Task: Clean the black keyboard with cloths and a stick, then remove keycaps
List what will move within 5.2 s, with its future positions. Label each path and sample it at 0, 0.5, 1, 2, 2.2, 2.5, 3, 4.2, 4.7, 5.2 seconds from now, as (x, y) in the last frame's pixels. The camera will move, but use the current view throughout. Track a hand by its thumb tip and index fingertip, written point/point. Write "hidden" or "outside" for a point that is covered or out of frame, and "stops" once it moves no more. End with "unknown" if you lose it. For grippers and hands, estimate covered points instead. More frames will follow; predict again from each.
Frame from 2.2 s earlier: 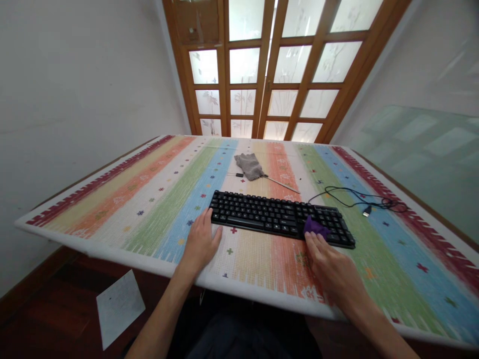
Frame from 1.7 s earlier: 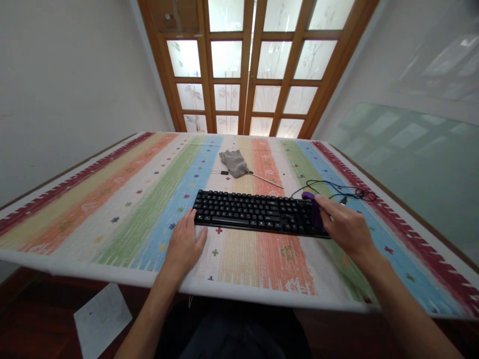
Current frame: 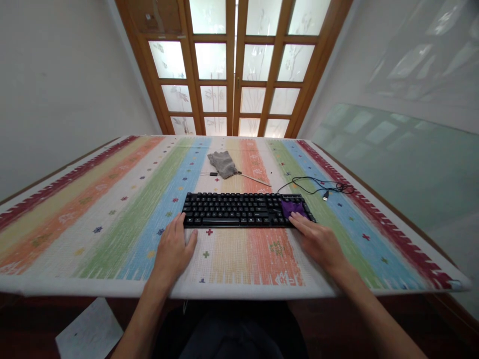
purple cloth: (293, 209) (302, 201) (294, 199) (307, 202) (301, 200) (299, 198) (298, 199) hidden (303, 202) (303, 209)
right hand: (308, 233)/(287, 220) (307, 209)/(299, 202) (299, 224)/(287, 203) (316, 206)/(316, 200) (301, 212)/(302, 201) (297, 228)/(299, 199) (298, 224)/(296, 203) unknown

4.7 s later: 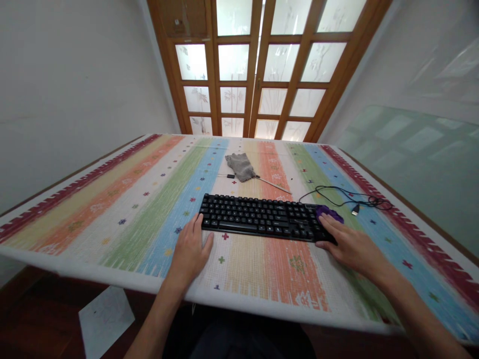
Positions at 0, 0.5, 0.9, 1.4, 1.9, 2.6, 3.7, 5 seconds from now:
purple cloth: (329, 214) (329, 223) (321, 207) (333, 219) (337, 211) (325, 223) (277, 171) (268, 176)
left hand: (210, 233)/(204, 215) (209, 233)/(204, 215) (209, 234)/(204, 215) (209, 233)/(204, 215) (209, 232)/(203, 215) (210, 233)/(204, 214) (208, 234)/(203, 215) (218, 223)/(218, 210)
right hand: (319, 237)/(316, 219) (339, 232)/(327, 225) (313, 233)/(314, 209) (322, 240)/(319, 224) (338, 218)/(333, 206) (319, 241)/(307, 231) (272, 171)/(269, 170) (212, 264)/(210, 262)

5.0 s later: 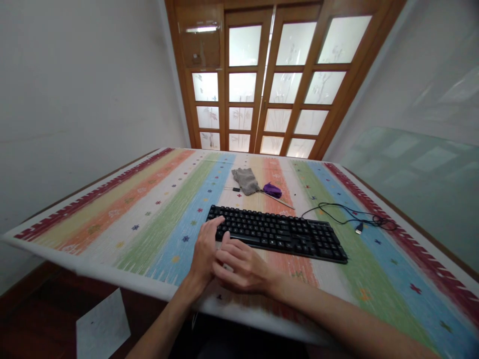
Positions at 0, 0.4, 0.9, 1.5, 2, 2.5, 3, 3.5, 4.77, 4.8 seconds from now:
black-handled wire keycap puller: (236, 189) (236, 189) (236, 189) (235, 191) (239, 194) (228, 194) (219, 195) (219, 195) (220, 188) (220, 188)
left hand: (223, 233)/(225, 220) (242, 213)/(244, 209) (221, 188)/(222, 188) (217, 198)/(218, 197) (217, 199)/(218, 197) (215, 196)/(216, 193) (216, 198)/(218, 198) (217, 200)/(220, 199) (215, 194)/(218, 194) (215, 194)/(218, 194)
right hand: (217, 271)/(215, 269) (226, 275)/(215, 271) (236, 201)/(231, 199) (238, 194)/(240, 193) (242, 195)/(244, 196) (231, 193)/(231, 195) (220, 194)/(219, 193) (217, 191)/(219, 193) (271, 195)/(271, 190) (272, 196)/(272, 190)

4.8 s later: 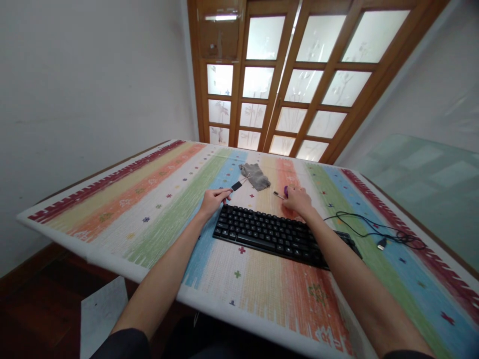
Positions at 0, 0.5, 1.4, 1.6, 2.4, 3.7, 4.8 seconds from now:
left hand: (231, 192)/(233, 192) (231, 193)/(234, 193) (229, 200)/(233, 200) (226, 199)/(234, 197) (227, 205)/(234, 202) (224, 202)/(227, 204) (230, 204)/(231, 202)
right hand: (287, 199)/(287, 193) (290, 195)/(286, 196) (231, 192)/(231, 196) (230, 192)/(231, 196) (229, 196)/(231, 200) (225, 197)/(227, 199) (225, 194)/(228, 197)

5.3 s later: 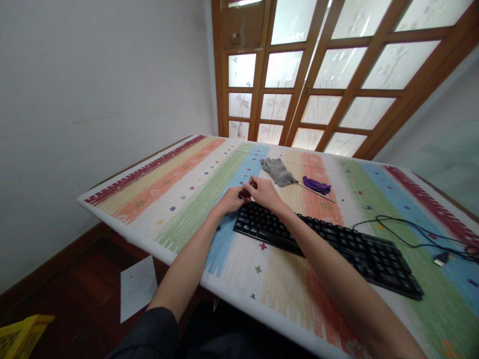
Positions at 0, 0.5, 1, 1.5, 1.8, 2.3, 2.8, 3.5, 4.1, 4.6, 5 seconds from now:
black-handled wire keycap puller: (251, 184) (254, 188) (250, 184) (252, 186) (258, 183) (264, 183) (273, 185) (271, 187) (261, 190) (264, 188) (264, 186)
black keycap: hidden hidden hidden hidden hidden (252, 193) (253, 181) stops
left hand: (250, 200)/(250, 200) (251, 200)/(252, 199) (250, 199)/(250, 197) (247, 199)/(251, 197) (248, 199)/(252, 196) (251, 194)/(254, 191) (252, 183)/(251, 180) (253, 184)/(255, 183) (251, 184)/(254, 181) (256, 198)/(262, 200) (256, 200)/(262, 202)
right hand: (245, 185)/(247, 190) (251, 181)/(253, 191) (247, 185)/(246, 190) (249, 182)/(249, 189) (254, 178)/(254, 186) (262, 176)/(263, 184) (271, 179)/(270, 187) (265, 189)/(264, 194) (256, 192)/(257, 197) (261, 188)/(260, 195) (260, 186)/(259, 194)

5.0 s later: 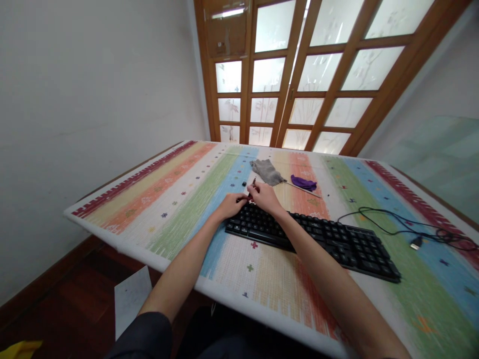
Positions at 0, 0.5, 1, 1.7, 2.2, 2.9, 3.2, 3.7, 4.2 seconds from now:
black-handled wire keycap puller: (252, 186) (251, 186) (256, 187) (256, 183) (262, 178) (272, 179) (281, 173) (286, 170) (285, 171)
black keycap: hidden hidden hidden (245, 196) (244, 184) (251, 178) (251, 180) (250, 184) (251, 185)
left hand: (246, 201)/(252, 202) (245, 201)/(252, 202) (247, 200)/(251, 201) (246, 196)/(245, 194) (246, 182)/(242, 183) (253, 180)/(255, 179) (254, 181)/(255, 180) (251, 186)/(252, 186) (246, 175)/(248, 173)
right hand: (248, 187)/(249, 195) (248, 186)/(249, 193) (251, 184)/(252, 191) (252, 179)/(253, 186) (265, 171)/(260, 178) (271, 171)/(268, 179) (281, 166)/(275, 174) (287, 163)/(281, 171) (287, 163)/(281, 171)

